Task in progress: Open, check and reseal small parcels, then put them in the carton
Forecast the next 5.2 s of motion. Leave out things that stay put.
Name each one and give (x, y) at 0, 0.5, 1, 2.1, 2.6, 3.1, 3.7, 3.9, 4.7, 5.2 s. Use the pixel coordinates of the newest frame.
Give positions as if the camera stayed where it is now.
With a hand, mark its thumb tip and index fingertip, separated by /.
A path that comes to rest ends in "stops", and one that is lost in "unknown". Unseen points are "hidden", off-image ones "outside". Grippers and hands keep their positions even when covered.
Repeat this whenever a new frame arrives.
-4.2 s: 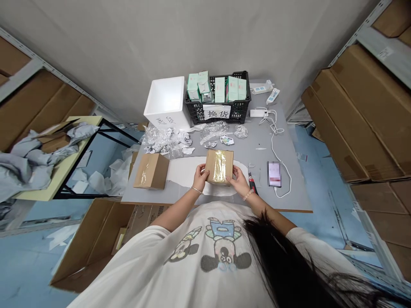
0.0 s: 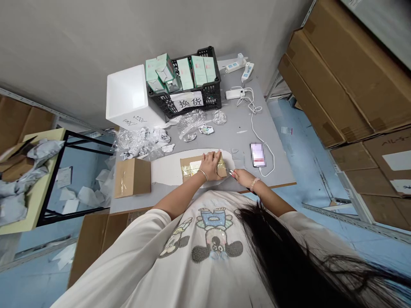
small taped cardboard parcel with white labels: (203, 168) (204, 167) (202, 165) (201, 166) (200, 166) (203, 166) (202, 165) (199, 168) (191, 163) (191, 163)
red and black utility knife: (239, 178) (245, 175) (230, 177) (198, 165) (220, 155) (234, 169) (216, 166) (211, 161) (218, 165) (220, 161)
left hand: (223, 179)/(220, 151) (213, 177)/(206, 156) (203, 175)/(192, 154) (194, 181)/(184, 160) (193, 180)/(184, 161) (194, 174)/(187, 159) (195, 169)/(194, 177) (199, 177)/(196, 185) (177, 165)/(170, 165) (197, 176)/(189, 152)
right hand: (232, 173)/(235, 179) (240, 167)/(241, 169) (225, 168)/(224, 168) (192, 173)/(193, 171) (213, 162)/(213, 163) (229, 167)/(232, 170) (210, 164)/(211, 163) (206, 163)/(206, 160) (211, 159)/(214, 158) (214, 160)/(216, 160)

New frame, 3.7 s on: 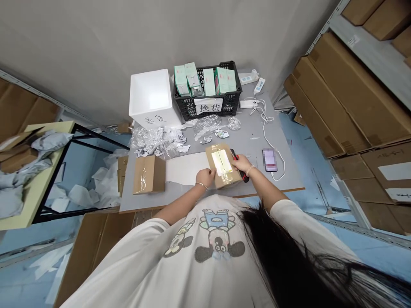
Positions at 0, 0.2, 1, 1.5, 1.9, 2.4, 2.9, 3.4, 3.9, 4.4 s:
small taped cardboard parcel with white labels: (223, 165) (220, 168) (211, 163) stops
red and black utility knife: (240, 166) (235, 161) (240, 165) (238, 163) (239, 163) (242, 168) (252, 174) (242, 168) stops
left hand: (215, 169)/(212, 176) (219, 177)/(215, 184) (198, 164)/(189, 164) (217, 175)/(209, 153) (218, 176)/(213, 151) stops
right hand: (231, 165)/(232, 163) (227, 163)/(227, 160) (231, 160)/(233, 159) (231, 162)/(232, 162) (231, 165)/(233, 164) (237, 171)/(237, 170) (246, 171)/(246, 171) (231, 163)/(234, 164) (233, 158)/(233, 162) (232, 159)/(234, 162)

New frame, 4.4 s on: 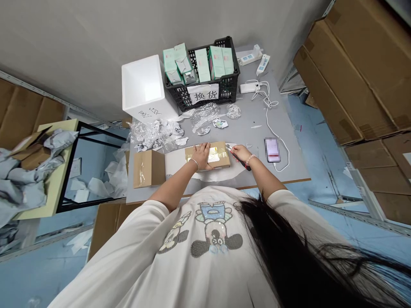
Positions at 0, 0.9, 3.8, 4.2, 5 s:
small taped cardboard parcel with white labels: (207, 156) (208, 157) (216, 159) stops
red and black utility knife: (240, 158) (255, 163) (255, 164) (255, 161) (248, 168)
left hand: (214, 170)/(210, 144) (213, 170)/(210, 145) (196, 159)/(196, 158) (228, 171)/(224, 149) (232, 174)/(229, 146)
right hand: (230, 151)/(232, 154) (252, 158)/(250, 158) (236, 159)/(234, 157) (254, 163)/(252, 158) (239, 157)/(240, 163)

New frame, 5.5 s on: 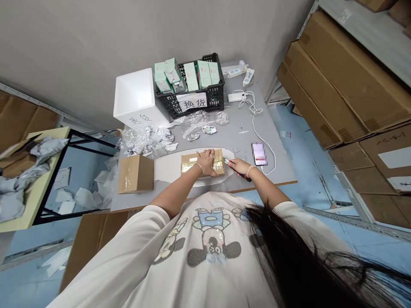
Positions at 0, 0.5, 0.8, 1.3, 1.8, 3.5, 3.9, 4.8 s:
red and black utility knife: (238, 170) (237, 172) (234, 170) (234, 173) (236, 177) (220, 166) (189, 166) (188, 166)
right hand: (226, 164)/(231, 168) (225, 164)/(228, 169) (223, 164)/(228, 169) (223, 166)/(227, 171) (223, 168)/(227, 173) (218, 166)/(220, 166) (188, 166)/(192, 164) (188, 166)/(192, 165)

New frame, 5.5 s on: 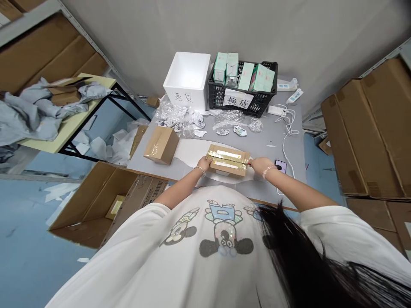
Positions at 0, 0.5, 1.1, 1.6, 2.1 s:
red and black utility knife: (258, 164) (257, 184) (253, 179) (235, 153) (261, 169)
left hand: (212, 158)/(210, 159) (226, 169)/(229, 146) (237, 160)/(223, 142) unknown
right hand: (252, 166)/(251, 167) (256, 176)/(252, 178) (252, 171)/(248, 173) (232, 149)/(232, 152) (258, 155)/(255, 160)

